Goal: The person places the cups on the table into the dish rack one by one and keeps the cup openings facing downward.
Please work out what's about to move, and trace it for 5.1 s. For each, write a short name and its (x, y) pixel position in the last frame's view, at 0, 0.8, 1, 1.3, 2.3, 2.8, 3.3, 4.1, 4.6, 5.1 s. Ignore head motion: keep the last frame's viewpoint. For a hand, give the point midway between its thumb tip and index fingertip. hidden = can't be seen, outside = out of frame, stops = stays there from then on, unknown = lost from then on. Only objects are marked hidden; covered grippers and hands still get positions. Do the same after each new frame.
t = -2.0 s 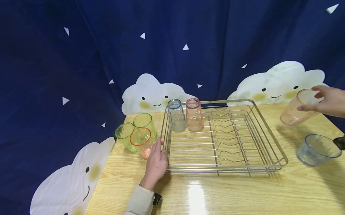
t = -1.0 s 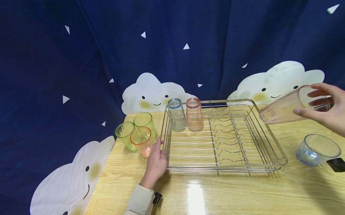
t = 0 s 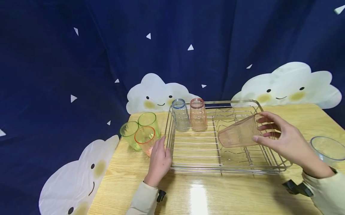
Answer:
pale pink translucent cup: (245, 131) (227, 140) (224, 141) (220, 142) (211, 150) (193, 146) (185, 140) (182, 128) stops
left hand: (169, 141) (200, 146) (201, 146) (196, 144) (197, 145) (185, 139) (180, 133) (182, 117) stops
right hand: (257, 125) (243, 132) (242, 133) (240, 136) (231, 147) (262, 142) (270, 142) (268, 145) stops

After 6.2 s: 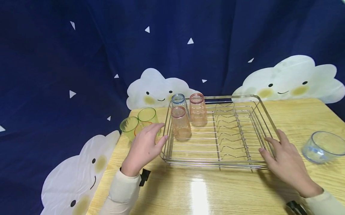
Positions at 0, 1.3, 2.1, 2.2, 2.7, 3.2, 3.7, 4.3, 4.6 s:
orange translucent cup: (143, 128) (143, 128) (143, 128) (143, 128) (148, 137) stops
left hand: (168, 129) (165, 145) (155, 136) (153, 134) (154, 127) (156, 130) stops

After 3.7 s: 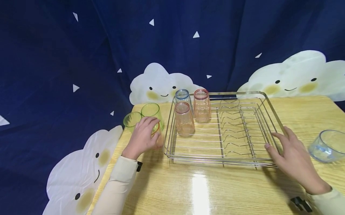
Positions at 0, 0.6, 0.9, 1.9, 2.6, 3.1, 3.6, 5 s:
orange translucent cup: (154, 133) (153, 134) (153, 133) (153, 137) (150, 128) (166, 135) (191, 138) (219, 145)
left hand: (161, 126) (160, 126) (161, 126) (159, 127) (151, 118) (164, 122) (184, 122) (206, 129)
right hand: (271, 138) (271, 139) (271, 139) (271, 139) (271, 139) (271, 137) (269, 133) (230, 145)

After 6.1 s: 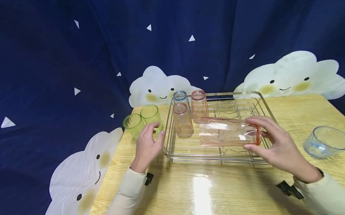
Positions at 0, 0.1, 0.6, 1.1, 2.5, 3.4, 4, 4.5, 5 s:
orange translucent cup: (230, 132) (230, 131) (226, 125) (214, 122) (204, 117) stops
right hand: (247, 135) (248, 134) (239, 124) (218, 115) (202, 108) (202, 112) (205, 111) (234, 111) (269, 124)

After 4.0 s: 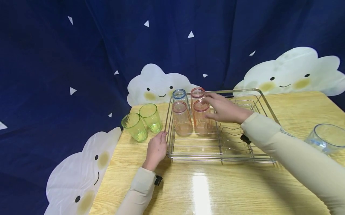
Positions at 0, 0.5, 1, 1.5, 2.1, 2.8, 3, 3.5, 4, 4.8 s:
left hand: (168, 132) (168, 132) (167, 133) (168, 132) (168, 133) (158, 121) (153, 112) (154, 105) (154, 109) (155, 108)
right hand: (205, 109) (235, 110) (270, 122) (278, 125) stops

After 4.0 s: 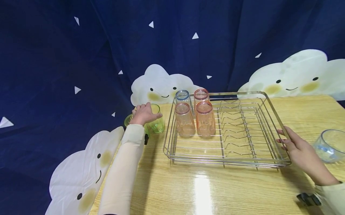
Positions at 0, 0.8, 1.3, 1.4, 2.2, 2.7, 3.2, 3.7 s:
green translucent cup: (155, 119) (155, 119) (155, 112) (154, 110) (150, 109) (153, 109) (165, 116) (175, 121)
left hand: (157, 109) (158, 109) (156, 102) (155, 100) (141, 97) (140, 98) (151, 106) (160, 110)

